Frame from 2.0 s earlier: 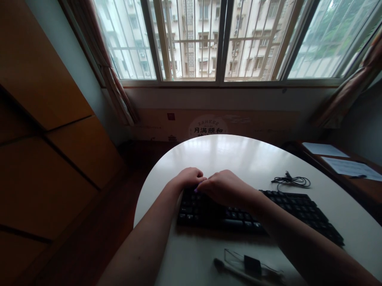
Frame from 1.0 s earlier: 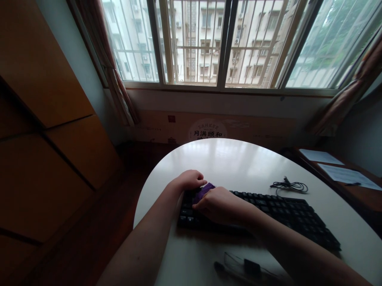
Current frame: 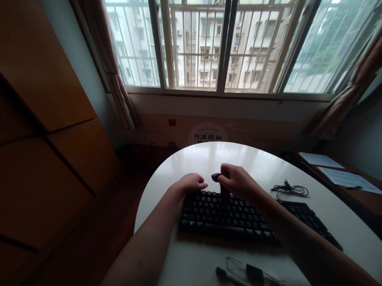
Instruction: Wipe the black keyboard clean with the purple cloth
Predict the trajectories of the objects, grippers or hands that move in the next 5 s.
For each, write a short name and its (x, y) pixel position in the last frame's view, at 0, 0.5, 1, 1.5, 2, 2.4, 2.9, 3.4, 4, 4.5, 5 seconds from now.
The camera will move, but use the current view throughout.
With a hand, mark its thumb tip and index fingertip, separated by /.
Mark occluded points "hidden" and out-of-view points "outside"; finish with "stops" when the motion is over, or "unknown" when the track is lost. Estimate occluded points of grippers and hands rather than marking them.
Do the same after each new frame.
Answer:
purple cloth: (221, 186) (224, 189) (202, 202) (218, 196) (194, 199) (196, 201) (196, 200) (196, 197) (195, 196) (196, 191) (196, 193)
left hand: (209, 187)/(201, 191) (210, 181)/(203, 188) (208, 184)/(201, 189) (208, 184)/(202, 188) (207, 184)/(201, 187) (207, 183)/(201, 187) (206, 181)/(198, 185) stops
right hand: (219, 177)/(224, 180) (221, 185)/(219, 182) (203, 201)/(203, 199) (213, 171)/(216, 181) (199, 202)/(199, 205) (203, 217)/(198, 220) (201, 214)/(198, 215) (200, 209)/(201, 212) (199, 209)/(201, 212) (199, 209)/(195, 205) (199, 209)/(195, 207)

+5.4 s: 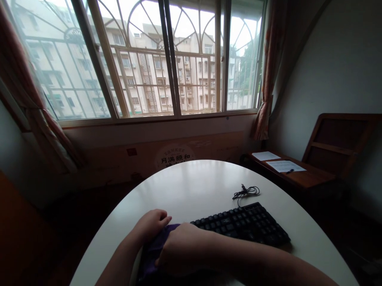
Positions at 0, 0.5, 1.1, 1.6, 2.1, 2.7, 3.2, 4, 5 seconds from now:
right hand: (162, 268)/(166, 268) (163, 265)/(161, 265) (162, 265)/(157, 264) (162, 265)/(157, 261) (162, 265)/(157, 262) (162, 265)/(157, 262) (163, 268)/(156, 272) (168, 259)/(169, 267) (166, 267)/(166, 265)

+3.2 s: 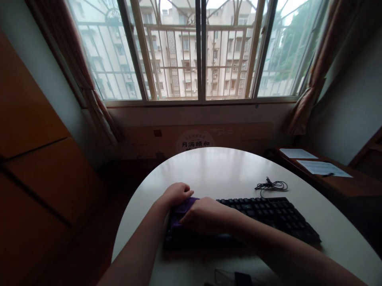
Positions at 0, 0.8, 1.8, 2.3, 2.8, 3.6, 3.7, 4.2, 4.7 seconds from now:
purple cloth: (180, 211) (184, 212) (183, 212) (182, 212) (182, 213) (185, 214) (185, 215) (193, 216) (194, 214)
right hand: (186, 226)/(180, 227) (190, 221)/(191, 227) (189, 226)/(188, 225) (189, 228)/(187, 225) (188, 228)/(187, 225) (191, 227)/(190, 228) (192, 226)/(187, 228) (195, 231)/(195, 237) (195, 230)/(186, 229)

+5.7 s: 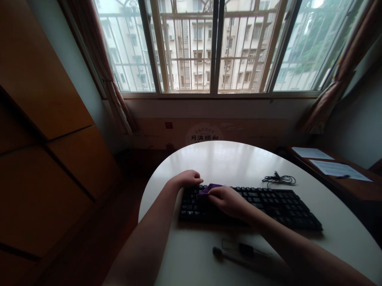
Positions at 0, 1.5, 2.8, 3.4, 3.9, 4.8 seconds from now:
left hand: (203, 182)/(199, 185) (204, 188)/(204, 188) (209, 178)/(201, 185) (208, 177)/(202, 185) (205, 175)/(197, 183) (202, 174)/(198, 181)

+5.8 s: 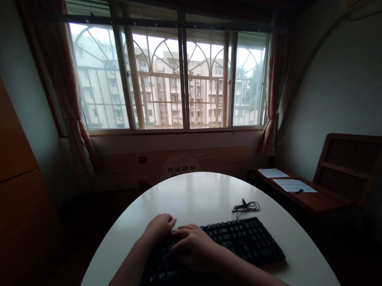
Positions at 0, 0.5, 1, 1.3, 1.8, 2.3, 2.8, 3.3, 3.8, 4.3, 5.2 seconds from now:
right hand: (176, 258)/(169, 257) (177, 260)/(172, 261) (182, 259)/(175, 266) (186, 249)/(177, 251) (181, 263)/(184, 273) (181, 261)/(191, 270) (181, 261)/(186, 271) (181, 262)/(186, 272) (184, 260)/(181, 269) (185, 258)/(187, 267) (184, 265)/(182, 269)

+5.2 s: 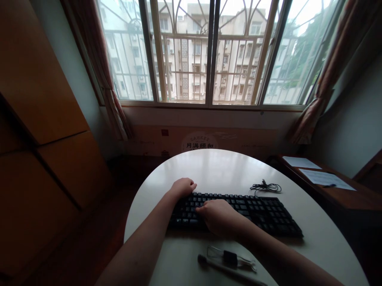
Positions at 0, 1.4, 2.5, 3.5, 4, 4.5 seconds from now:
right hand: (202, 215)/(199, 217) (215, 215)/(205, 213) (213, 219)/(207, 220) (212, 218)/(205, 218) (212, 218)/(204, 216) (214, 216)/(207, 214)

